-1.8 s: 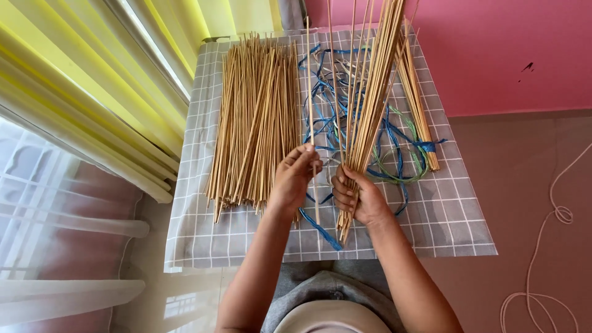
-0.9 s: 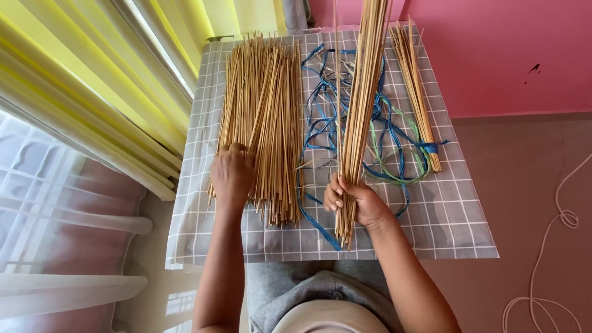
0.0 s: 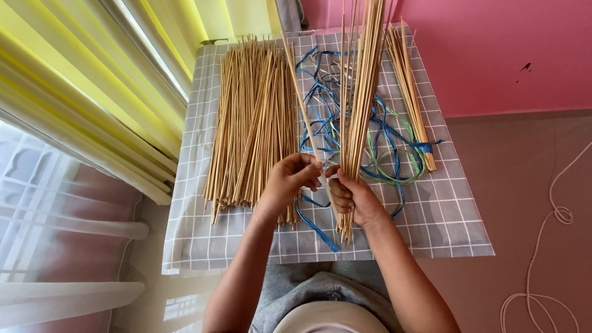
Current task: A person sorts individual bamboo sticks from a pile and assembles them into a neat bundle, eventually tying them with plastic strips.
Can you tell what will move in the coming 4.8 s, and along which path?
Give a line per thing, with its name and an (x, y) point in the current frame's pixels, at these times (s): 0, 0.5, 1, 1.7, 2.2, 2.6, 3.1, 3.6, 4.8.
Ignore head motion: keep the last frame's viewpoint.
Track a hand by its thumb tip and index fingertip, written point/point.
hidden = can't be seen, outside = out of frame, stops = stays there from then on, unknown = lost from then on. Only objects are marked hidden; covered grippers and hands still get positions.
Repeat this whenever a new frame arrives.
single bamboo stick: (305, 118) (322, 105) hidden hidden hidden hidden hidden hidden hidden
single bamboo stick: hidden hidden hidden hidden hidden hidden (246, 96) (330, 110) hidden
left hand: (319, 167)/(318, 165) (269, 147)/(258, 135) (255, 152)/(252, 154) (338, 165)/(337, 163) (260, 155)/(250, 155) (248, 154)/(248, 159) (259, 152)/(258, 151) (335, 169)/(331, 165) (308, 152)/(310, 151)
right hand: (341, 169)/(330, 177) (340, 169)/(341, 191) (337, 174)/(332, 185) (334, 175)/(335, 185) (334, 175)/(338, 194) (333, 176)/(331, 190) (332, 180)/(328, 178) (330, 176)/(337, 186) (338, 167)/(335, 181)

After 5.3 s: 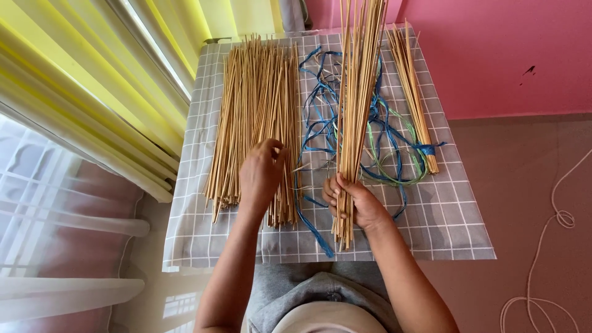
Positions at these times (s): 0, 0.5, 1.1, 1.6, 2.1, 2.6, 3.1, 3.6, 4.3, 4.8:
bundle of bamboo sticks: (357, 116) (364, 124) (360, 119) (361, 120) (362, 119) (343, 120) (358, 119) (349, 120) (352, 120) (354, 120)
single bamboo stick: hidden hidden (262, 95) (255, 109) (273, 66) (289, 140) hidden hidden hidden hidden
single bamboo stick: hidden hidden hidden hidden hidden hidden hidden hidden (262, 101) (336, 115)
left hand: (285, 149)/(282, 150) (262, 158)/(260, 161) (262, 141)/(262, 141) (258, 120)/(259, 117) (228, 103)/(230, 96) (257, 95)/(270, 105) (255, 101)/(256, 92) (262, 153)/(253, 154) (266, 147)/(263, 146) (323, 156)/(325, 152)
right hand: (338, 170)/(339, 193) (339, 175)/(341, 195) (340, 176)/(336, 190) (342, 175)/(337, 189) (342, 173)/(339, 187) (341, 185)/(324, 193) (338, 180)/(340, 200) (340, 175)/(327, 182) (340, 173)/(332, 186) (339, 180)/(335, 197)

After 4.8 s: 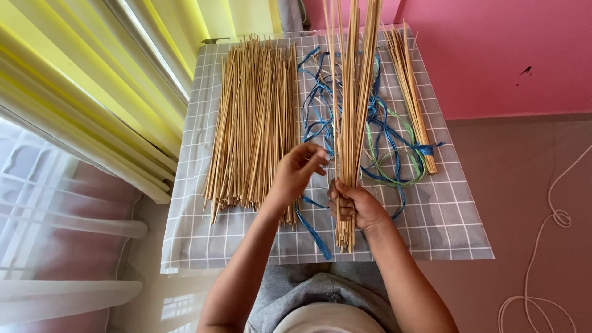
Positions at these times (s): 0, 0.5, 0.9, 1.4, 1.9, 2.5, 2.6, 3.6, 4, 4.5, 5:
bundle of bamboo sticks: (353, 120) (353, 120) (357, 125) (355, 121) (360, 126) (360, 125) (360, 125) (367, 126) (360, 126) (364, 130) (365, 130)
single bamboo stick: hidden hidden hidden hidden hidden hidden hidden (308, 117) (325, 130) (319, 109) (320, 108)
left hand: (323, 156)/(324, 152) (271, 155)/(260, 157) (257, 149)/(255, 152) (327, 156)/(324, 155) (281, 151)/(275, 152) (276, 154)/(270, 157) (274, 153)/(271, 158) (307, 148)/(313, 150) (324, 157)/(322, 155) (253, 156)/(247, 160) (246, 149)/(244, 152)
right hand: (338, 181)/(334, 197) (336, 179)/(341, 200) (335, 180)/(340, 200) (341, 174)/(327, 182) (343, 172)/(347, 195) (343, 173)/(348, 196) (343, 174)/(347, 196) (342, 173)/(327, 171) (339, 174)/(338, 192) stops

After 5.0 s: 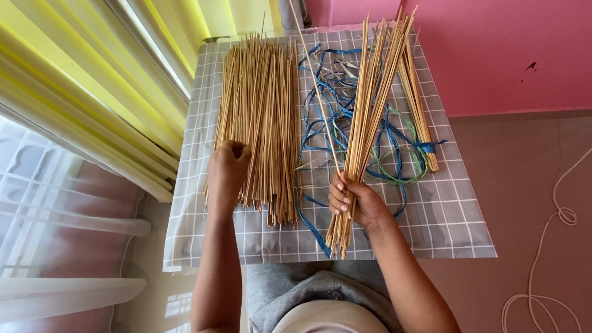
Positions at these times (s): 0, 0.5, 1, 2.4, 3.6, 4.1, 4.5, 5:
bundle of bamboo sticks: (366, 128) (368, 128) (370, 129) (367, 126) (277, 122) (266, 126) (270, 127) (272, 120)
single bamboo stick: (248, 106) (320, 116) (330, 110) hidden hidden hidden hidden hidden
left hand: (246, 148)/(244, 150) (315, 162)/(316, 161) (300, 155)/(298, 154) (309, 153)/(310, 146) (282, 121)/(292, 140) (273, 127)/(283, 146) (278, 129)/(287, 148) (289, 115)/(290, 143)
right hand: (342, 172)/(341, 188) (338, 174)/(330, 172) (342, 174)/(340, 187) (339, 171)/(330, 171) (322, 185)/(318, 185) (335, 192)/(348, 172) (337, 189)/(348, 167) (339, 196)/(340, 175)

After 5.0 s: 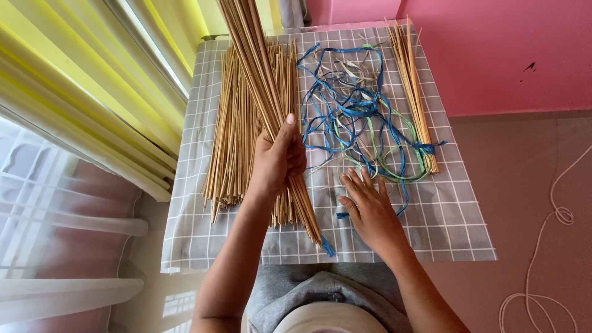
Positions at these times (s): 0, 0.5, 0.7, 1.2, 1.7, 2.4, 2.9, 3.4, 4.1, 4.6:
bundle of bamboo sticks: (274, 120) (313, 86) (312, 84) (324, 83) (322, 82) (340, 84) (324, 87) (306, 82) (194, 77) (207, 117)
left hand: (291, 116)/(292, 144) (343, 93)/(333, 123) (345, 95)/(335, 125) (353, 116)/(343, 123) (352, 105)/(347, 108) (372, 109)/(351, 125) (359, 107)/(339, 140) (342, 97)/(328, 135) (252, 75)/(251, 114) (308, 164)/(330, 147)
right hand: (340, 197)/(341, 176) (304, 169)/(308, 141) (308, 155)/(318, 165) (307, 162)/(309, 166) (314, 167)/(312, 167) (311, 169)/(307, 151) (311, 166)/(302, 155) (313, 172)/(307, 172) (311, 158)/(316, 160) (327, 154)/(333, 154)

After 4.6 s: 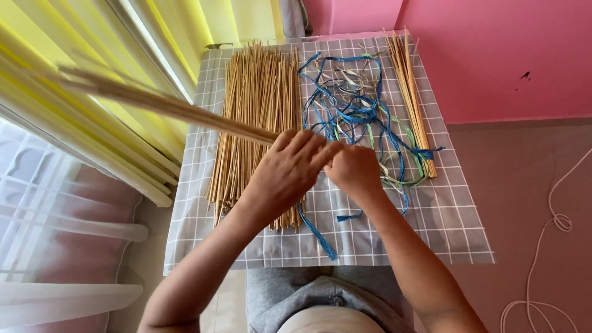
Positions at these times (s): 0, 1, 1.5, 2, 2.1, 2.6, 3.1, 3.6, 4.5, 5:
bundle of bamboo sticks: (213, 121) (197, 162) (191, 174) (204, 176) (212, 174) (272, 157) (233, 149) (83, 127) (155, 146) (242, 158)
long blue plastic strip: (301, 208) (301, 208) (297, 172) (366, 62) (380, 47) (318, 140) (297, 119) (211, 99) (359, 131) hidden
tangle of plastic strips: (359, 118) (359, 118) (359, 118) (359, 118) (359, 118) (359, 118) (353, 134) (356, 122) stops
left hand: (310, 167)/(332, 150) (271, 142)/(273, 142) (265, 156)/(268, 158) (272, 158)/(277, 159) (290, 154)/(282, 157) (309, 151)/(333, 121) (268, 150)/(285, 123) (107, 89)/(101, 85) (197, 117)/(214, 109) (320, 151)/(312, 156)
right hand: (328, 158)/(333, 158) (347, 145)/(349, 143) (308, 164)/(307, 162) (372, 68)/(373, 67) (382, 53)/(385, 51) (324, 120)/(321, 114) (336, 119)/(336, 118) (358, 69)/(351, 74) (412, 39)/(405, 41) (453, 183)/(459, 153)

